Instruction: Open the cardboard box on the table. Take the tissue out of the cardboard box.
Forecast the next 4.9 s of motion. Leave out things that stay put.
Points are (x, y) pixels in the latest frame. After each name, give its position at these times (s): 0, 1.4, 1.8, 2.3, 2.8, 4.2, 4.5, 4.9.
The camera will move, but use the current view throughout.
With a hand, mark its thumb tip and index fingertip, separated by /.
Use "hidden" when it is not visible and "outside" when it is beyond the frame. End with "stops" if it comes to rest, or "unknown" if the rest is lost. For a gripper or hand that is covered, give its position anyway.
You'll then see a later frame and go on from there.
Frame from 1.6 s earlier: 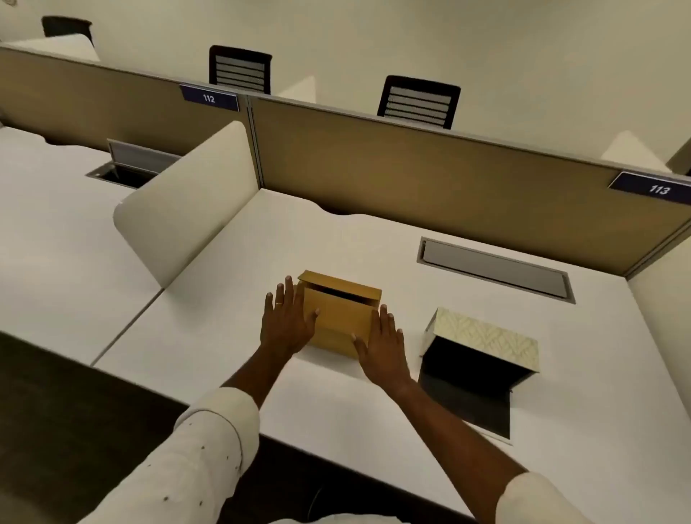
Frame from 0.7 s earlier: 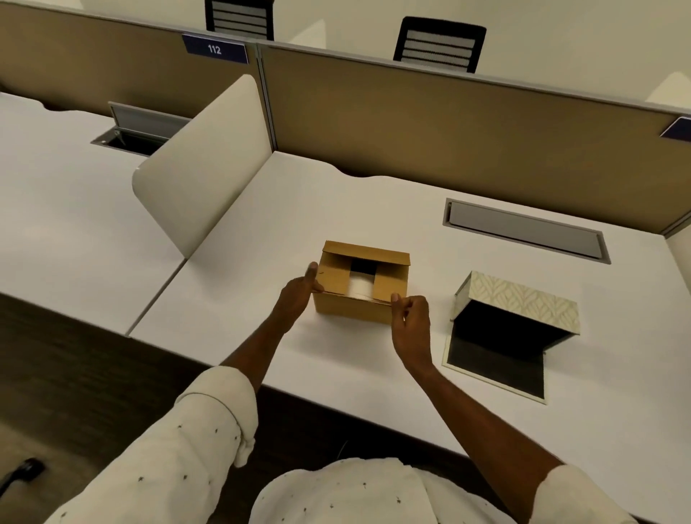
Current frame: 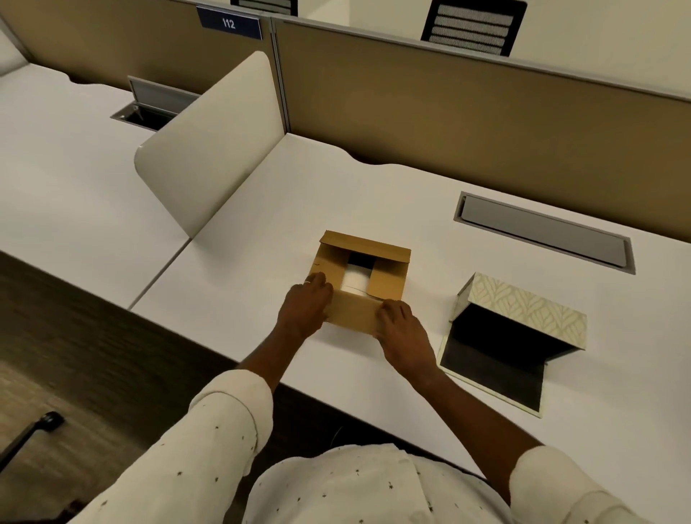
brown cardboard box: (360, 281) (373, 276) (364, 270) (363, 272) stops
left hand: (325, 319)/(322, 293) (326, 303)/(342, 280) (329, 305)/(311, 240) (332, 303)/(316, 244) (358, 262)/(355, 245) (350, 283)/(361, 258) (348, 286)/(361, 262) (362, 259)/(362, 253)
right hand: (376, 336)/(380, 315) (400, 293)/(396, 242) (398, 294)/(394, 230) (398, 293)/(394, 237) (368, 267)/(372, 256) (357, 298)/(361, 285) (356, 298)/(359, 285) (351, 294)/(349, 269)

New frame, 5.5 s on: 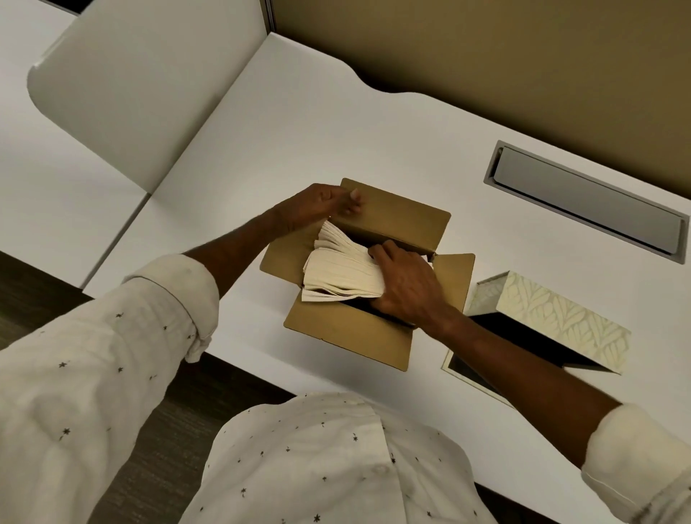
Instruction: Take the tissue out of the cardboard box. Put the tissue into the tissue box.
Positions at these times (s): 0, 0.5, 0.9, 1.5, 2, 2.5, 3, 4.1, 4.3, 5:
stack of white tissues: (360, 270) (364, 268) (354, 297) (412, 373) (506, 423) (567, 408) (541, 371) (542, 367) (544, 366) (556, 374)
left hand: (353, 196)/(360, 208) (338, 299)/(356, 233) (315, 360)/(325, 234) (370, 343)/(371, 289) (476, 398)/(443, 342) (542, 370)/(522, 355) (511, 342)/(494, 328) (481, 329)/(483, 338) (481, 328)/(486, 341) (465, 335)/(462, 320)
right hand: (361, 300)/(371, 254) (369, 293)/(383, 241) (376, 317)/(390, 253) (443, 367)/(426, 329) (579, 416)/(547, 385) (589, 407)/(595, 391) (565, 370)/(578, 372) (584, 388)/(579, 379) (587, 387)/(581, 379) (585, 400)/(613, 393)

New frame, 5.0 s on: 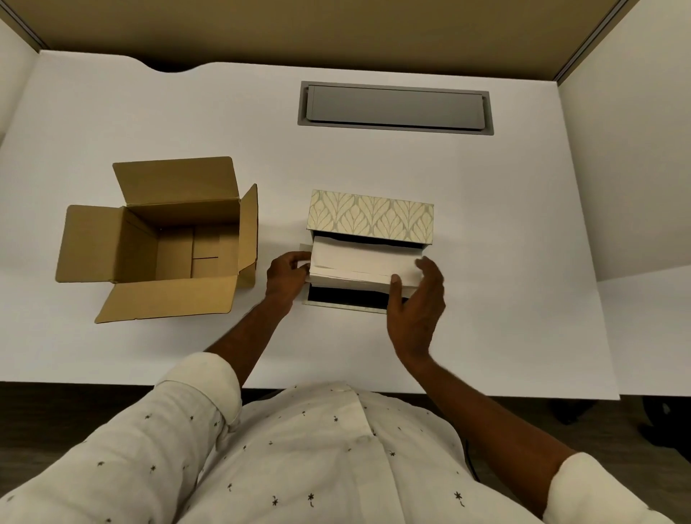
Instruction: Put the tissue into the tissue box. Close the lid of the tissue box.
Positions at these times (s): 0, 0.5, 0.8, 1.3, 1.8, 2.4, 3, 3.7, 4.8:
single white tissue sheet: (306, 253) (305, 256) (305, 255) (304, 257) (305, 260) (306, 262) (301, 267) (302, 277) (367, 268)
left hand: (308, 267)/(307, 255) (310, 265)/(297, 255) (308, 264)/(301, 259) (311, 266)/(301, 263) (314, 268)/(301, 258) (317, 265)/(317, 264) (297, 265)/(292, 261) (293, 273)/(289, 256) (322, 260)/(312, 253)
right hand: (399, 277)/(421, 262) (351, 289)/(352, 257) (353, 290)/(352, 256) (351, 295)/(354, 236) (357, 294)/(353, 242) (337, 296)/(335, 239) (340, 293)/(335, 241) (360, 283)/(349, 247) (410, 261)/(424, 259)

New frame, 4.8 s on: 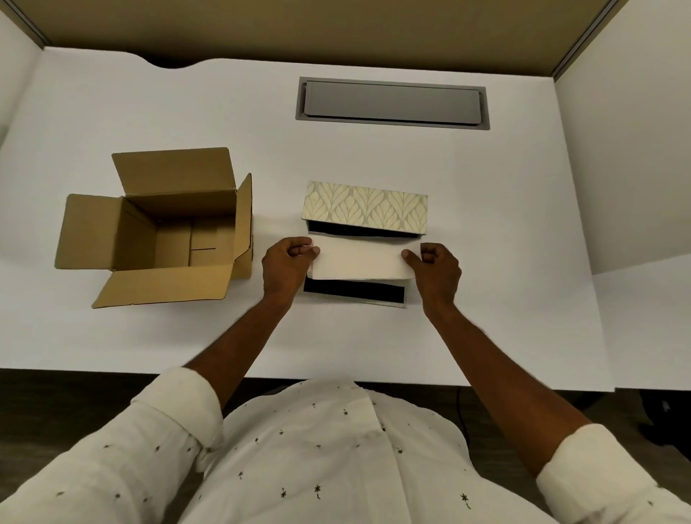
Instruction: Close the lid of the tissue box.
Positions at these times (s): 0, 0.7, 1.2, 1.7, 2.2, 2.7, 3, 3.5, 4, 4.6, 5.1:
leaf-patterned tissue box: (364, 225) (364, 225) (364, 225) (364, 225) (364, 225) (364, 225) (363, 226) (366, 230) (363, 235) (363, 230) (359, 250)
left hand: (317, 250)/(308, 243) (325, 243)/(308, 248) (316, 237)/(306, 248) (321, 238)/(307, 246) (318, 243)/(310, 247) (316, 228)/(310, 208) (344, 214)/(325, 172) (342, 241)/(329, 188) (344, 298)/(337, 204) (329, 286)/(344, 202) (327, 292)/(339, 221)
right hand: (404, 251)/(419, 249) (401, 253)/(419, 254) (399, 259)/(403, 266) (398, 255)/(411, 258) (397, 256)/(408, 258) (435, 232)/(452, 222) (409, 208)/(434, 187) (404, 235)/(424, 203) (385, 257)/(426, 205) (395, 248)/(420, 201) (390, 280)/(414, 236)

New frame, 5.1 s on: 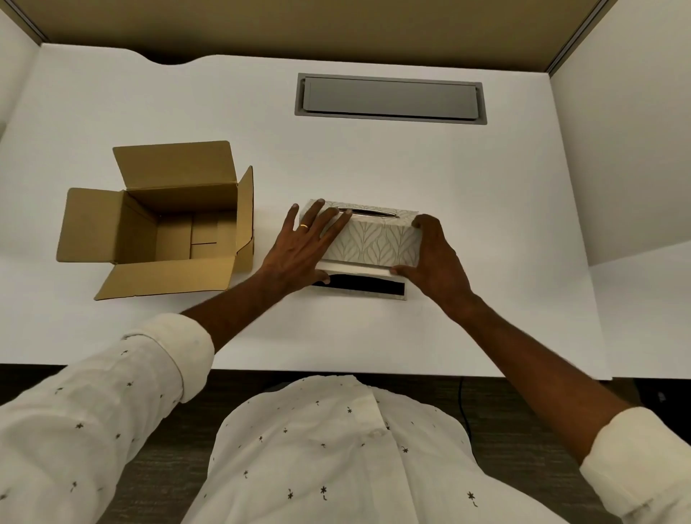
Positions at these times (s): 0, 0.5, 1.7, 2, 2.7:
leaf-patterned tissue box: (361, 241) (360, 246) (361, 250) stops
left hand: (328, 283)/(340, 212) (337, 286)/(338, 224) (330, 284)/(342, 245) (319, 290)/(340, 257) (331, 293)/(319, 246)
right hand: (391, 271)/(414, 227) (385, 285)/(409, 232) (383, 286)/(388, 252) (387, 293)/(387, 258) (397, 290)/(406, 261)

